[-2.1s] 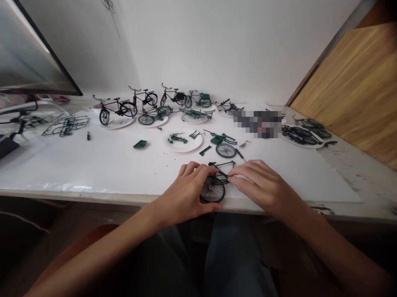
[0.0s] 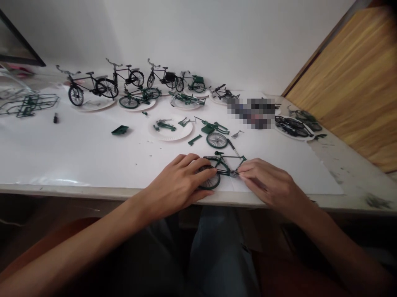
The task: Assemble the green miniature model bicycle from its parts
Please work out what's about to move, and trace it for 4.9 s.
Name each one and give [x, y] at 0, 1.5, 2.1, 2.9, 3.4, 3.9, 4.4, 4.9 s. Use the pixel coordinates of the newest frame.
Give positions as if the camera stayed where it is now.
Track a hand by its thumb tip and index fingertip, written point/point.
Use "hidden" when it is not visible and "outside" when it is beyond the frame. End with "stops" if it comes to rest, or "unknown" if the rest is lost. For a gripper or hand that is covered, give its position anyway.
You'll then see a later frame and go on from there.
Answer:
green model bicycle frame with rear wheel: [220, 168] [220, 157] [219, 158] [218, 160] [210, 156] [211, 157] [213, 159] [214, 160]
left hand: [214, 192]/[218, 174] [223, 172]/[218, 176] [217, 175]/[219, 178] [218, 176]/[219, 177] [211, 173]/[216, 176] [214, 172]/[218, 173] [211, 171]/[212, 178] [212, 178]/[207, 186]
right hand: [244, 179]/[242, 183] [220, 179]/[226, 177] [221, 177]/[227, 172] [224, 174]/[220, 173] [218, 175]/[222, 177] [217, 179]/[223, 173] [222, 172]/[226, 179] [226, 171]/[222, 180]

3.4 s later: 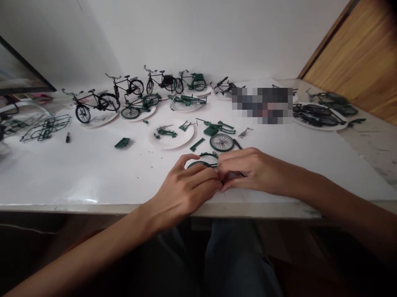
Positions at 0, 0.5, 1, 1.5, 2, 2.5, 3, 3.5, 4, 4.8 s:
green model bicycle frame with rear wheel: [212, 165] [213, 165] [216, 168] [216, 169] [213, 168] [207, 165] [202, 168] [203, 166] stops
left hand: [214, 185]/[220, 187] [217, 184]/[223, 185] [213, 183]/[216, 190] [214, 191]/[211, 200] [208, 189]/[210, 190] [193, 181]/[193, 166] [193, 184]/[194, 163] [198, 184]/[197, 159] [199, 183]/[199, 161] [198, 184]/[203, 160]
right hand: [222, 186]/[227, 189] [221, 191]/[229, 184] [227, 182]/[233, 190] [231, 182]/[228, 191] [232, 186]/[229, 191] [215, 185]/[215, 168] [220, 172]/[212, 168] [217, 172]/[209, 168] [218, 172]/[209, 169] [219, 172]/[210, 173]

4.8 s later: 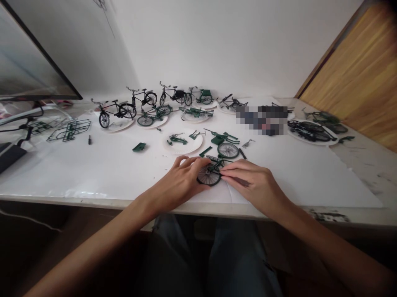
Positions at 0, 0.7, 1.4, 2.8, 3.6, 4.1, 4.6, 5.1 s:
left hand: [209, 185]/[214, 165] [211, 192]/[216, 166] [215, 190]/[215, 168] [210, 189]/[212, 179] [206, 186]/[218, 171] [213, 189]/[214, 165] [210, 187]/[213, 158] [213, 190]/[216, 168]

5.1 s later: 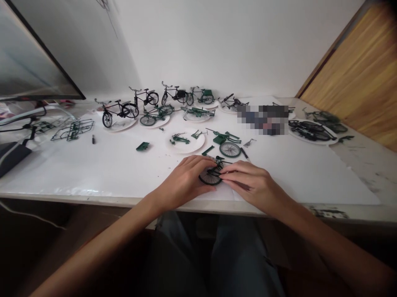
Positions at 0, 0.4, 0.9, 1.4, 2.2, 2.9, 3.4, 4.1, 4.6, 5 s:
green model bicycle frame with rear wheel: [216, 170] [216, 170] [216, 170] [215, 170] [213, 171] [216, 171] [215, 170] [214, 166] [206, 170] [193, 170]
left hand: [216, 188]/[219, 167] [206, 181]/[209, 177] [208, 172]/[213, 166] [211, 165]/[216, 165] [209, 167]/[214, 165] [214, 185]/[215, 165] [215, 181]/[214, 162] [214, 178]/[212, 163] [206, 185]/[202, 167] [190, 189]/[186, 170]
right hand: [229, 180]/[221, 181] [228, 180]/[220, 181] [228, 180]/[220, 181] [226, 182]/[217, 178] [225, 185]/[210, 180] [227, 178]/[219, 167] [227, 178]/[220, 171] [227, 178]/[217, 173] [225, 185]/[209, 178] [212, 155]/[200, 153]

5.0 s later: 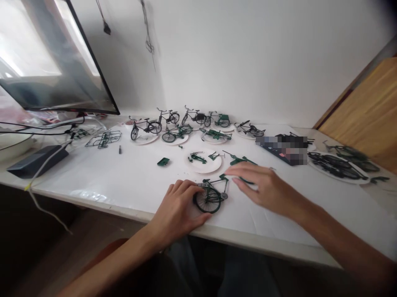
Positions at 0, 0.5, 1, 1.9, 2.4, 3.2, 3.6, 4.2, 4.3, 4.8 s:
green model bicycle frame with rear wheel: [212, 195] [213, 194] [214, 193] [212, 193] [211, 192] [206, 189] stops
green chain guard: [198, 158] [198, 158] [198, 158] [196, 157] [231, 164] [212, 191] [212, 193] stops
left hand: [208, 215]/[205, 193] [212, 212]/[213, 189] [208, 211]/[214, 191] [208, 208]/[207, 191] [208, 209]/[207, 191] [208, 206]/[204, 184] [208, 204]/[206, 188] stops
right hand: [234, 182]/[222, 178] [241, 159]/[237, 158] [242, 158]/[236, 158] [195, 157]/[194, 157] [225, 166]/[221, 158] [213, 190]/[210, 192] [213, 190]/[210, 191] [217, 197]/[213, 192] stops

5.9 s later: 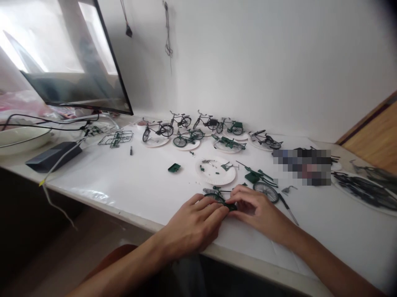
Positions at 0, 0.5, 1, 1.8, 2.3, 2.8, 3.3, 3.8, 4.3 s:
green chain guard: [229, 206] [228, 207] [226, 205] [225, 204] [226, 204] [221, 205] stops
left hand: [220, 220]/[231, 211] [216, 220]/[227, 216] [216, 219]/[224, 216] [216, 217]/[223, 215] stops
right hand: [229, 210]/[228, 206] [226, 176]/[223, 176] [209, 172]/[208, 178] [210, 173]/[208, 178] [232, 199]/[229, 199] [235, 205]/[226, 204] [235, 209]/[226, 204] [239, 215]/[225, 212] [243, 214]/[229, 207]

